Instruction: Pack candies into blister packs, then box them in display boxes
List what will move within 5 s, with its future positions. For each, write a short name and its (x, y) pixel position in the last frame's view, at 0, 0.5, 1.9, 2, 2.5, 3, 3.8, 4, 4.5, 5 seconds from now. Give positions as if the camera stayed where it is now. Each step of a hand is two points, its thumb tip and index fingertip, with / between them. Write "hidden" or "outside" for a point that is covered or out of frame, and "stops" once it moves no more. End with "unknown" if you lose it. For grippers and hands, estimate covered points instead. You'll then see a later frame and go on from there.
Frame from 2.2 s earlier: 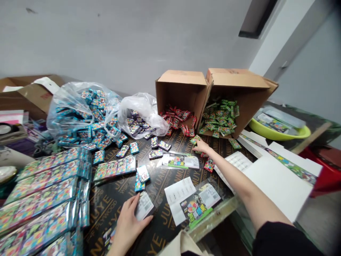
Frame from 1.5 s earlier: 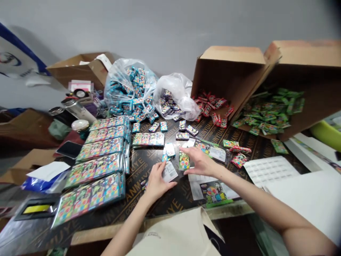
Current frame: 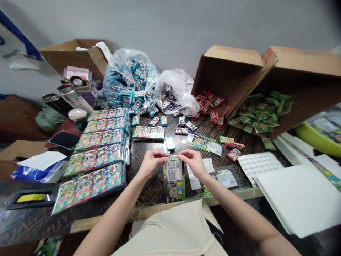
clear printed candy box: (174, 181) (177, 179) (175, 180) (175, 180) (170, 176) (164, 173) (171, 181) (170, 182) (169, 181) (153, 131)
left hand: (169, 158)/(169, 156) (172, 161)/(177, 160) (171, 162)/(171, 163) (174, 162)/(171, 163) (168, 163)/(166, 153) (171, 189)/(175, 177) (169, 163)/(171, 163) (167, 164)/(166, 164) (170, 166)/(166, 159) (162, 137)/(166, 126)
right hand: (180, 156)/(179, 155) (197, 155)/(195, 147) (172, 159)/(176, 158) (173, 159)/(176, 158) (206, 150)/(205, 148) (210, 162)/(207, 163) (174, 156)/(176, 157) (169, 161)/(173, 161) (167, 161)/(166, 153) (202, 159)/(202, 151)

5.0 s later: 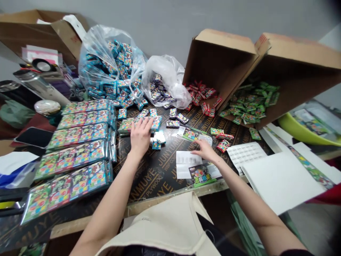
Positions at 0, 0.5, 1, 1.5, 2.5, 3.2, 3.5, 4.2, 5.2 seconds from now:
white sticker sheet: (188, 164) (187, 156) (180, 146) (177, 145) (183, 164) (171, 152) (179, 156) (200, 170) (198, 171)
flat printed candy box: (205, 174) (205, 174) (205, 174) (205, 174) (205, 174) (206, 173) (222, 160) (207, 165) (213, 163)
left hand: (150, 131)/(154, 120) (165, 135)/(163, 124) (174, 145)/(164, 136) (173, 150)/(164, 144) (174, 157)/(170, 156) (160, 149)/(157, 150) (164, 148)/(161, 149) (186, 155)/(185, 156) (180, 158)/(178, 154)
right hand: (192, 152)/(193, 144) (198, 148)/(200, 149) (196, 139)/(196, 138) (191, 148)/(189, 143) (192, 152)/(190, 148) (203, 167)/(204, 156) (226, 154)/(228, 153) (205, 155)/(208, 154) (198, 134)/(203, 130)

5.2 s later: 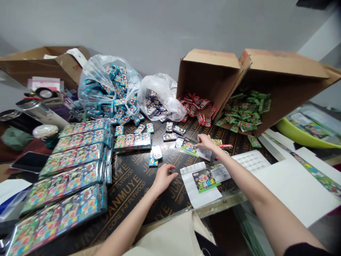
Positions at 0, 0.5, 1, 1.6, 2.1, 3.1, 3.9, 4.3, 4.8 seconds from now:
clear printed candy box: (194, 149) (159, 169) (156, 209) (151, 189) (147, 156) (147, 200) (145, 184) (158, 190) (158, 200)
left hand: (177, 175)/(176, 170) (147, 160)/(163, 154) (149, 184)/(172, 193) (146, 184)/(161, 179) (134, 206)/(146, 172) (152, 196)/(159, 181) (139, 178)/(142, 183) (151, 177)/(154, 171) (150, 181)/(151, 175)
right hand: (196, 146)/(200, 142) (168, 161)/(171, 157) (156, 188)/(154, 195) (157, 168)/(162, 152) (165, 161)/(171, 163) (158, 191)/(150, 172) (154, 200)/(152, 189) (159, 164)/(159, 165) (162, 172)/(160, 170)

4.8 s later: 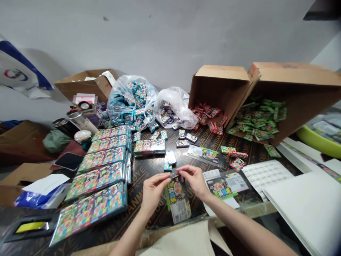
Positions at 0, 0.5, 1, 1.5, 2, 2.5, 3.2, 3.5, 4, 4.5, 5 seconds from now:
clear printed candy box: (177, 197) (177, 199) (176, 187) (171, 188) (167, 190) (166, 189) (165, 192) (165, 192) (167, 190) (163, 187) (157, 191)
blue candy packets: (171, 158) (171, 158) (171, 158) (171, 158) (171, 158) (175, 156) (187, 183) (185, 184) (192, 183) hidden hidden
purple candy packets: (182, 143) (182, 143) (182, 143) (182, 143) (182, 143) (182, 143) (182, 143) (182, 143) (182, 143) (182, 143) (175, 149)
left hand: (169, 179)/(169, 174) (172, 181)/(172, 182) (170, 178)/(171, 179) unknown
right hand: (180, 172)/(178, 171) (181, 176)/(179, 178) (197, 120)/(195, 118) (189, 118)/(187, 116) (189, 137)/(187, 132) (175, 166)/(173, 147) (191, 170)/(182, 179) (190, 195)/(185, 169) (196, 193)/(193, 172) (182, 175)/(179, 161) (178, 155)/(175, 145)

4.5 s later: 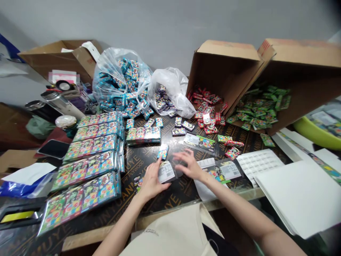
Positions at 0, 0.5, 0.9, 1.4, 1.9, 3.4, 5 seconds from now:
clear printed candy box: (157, 177) (150, 182) (150, 182) (153, 180) (156, 177) (154, 180) (154, 180)
purple candy packets: (178, 132) (171, 138) (173, 173) (179, 168) hidden hidden hidden
left hand: (168, 183)/(162, 157) (165, 164)/(162, 155) (171, 166)/(172, 160) (163, 188)/(160, 162) (164, 182)/(159, 158) (163, 189)/(162, 163) (172, 176)/(167, 161)
right hand: (177, 165)/(175, 151) (173, 144)/(171, 134) (177, 185)/(170, 159) (181, 180)/(179, 160) (180, 169)/(178, 152) (182, 178)/(177, 159) unknown

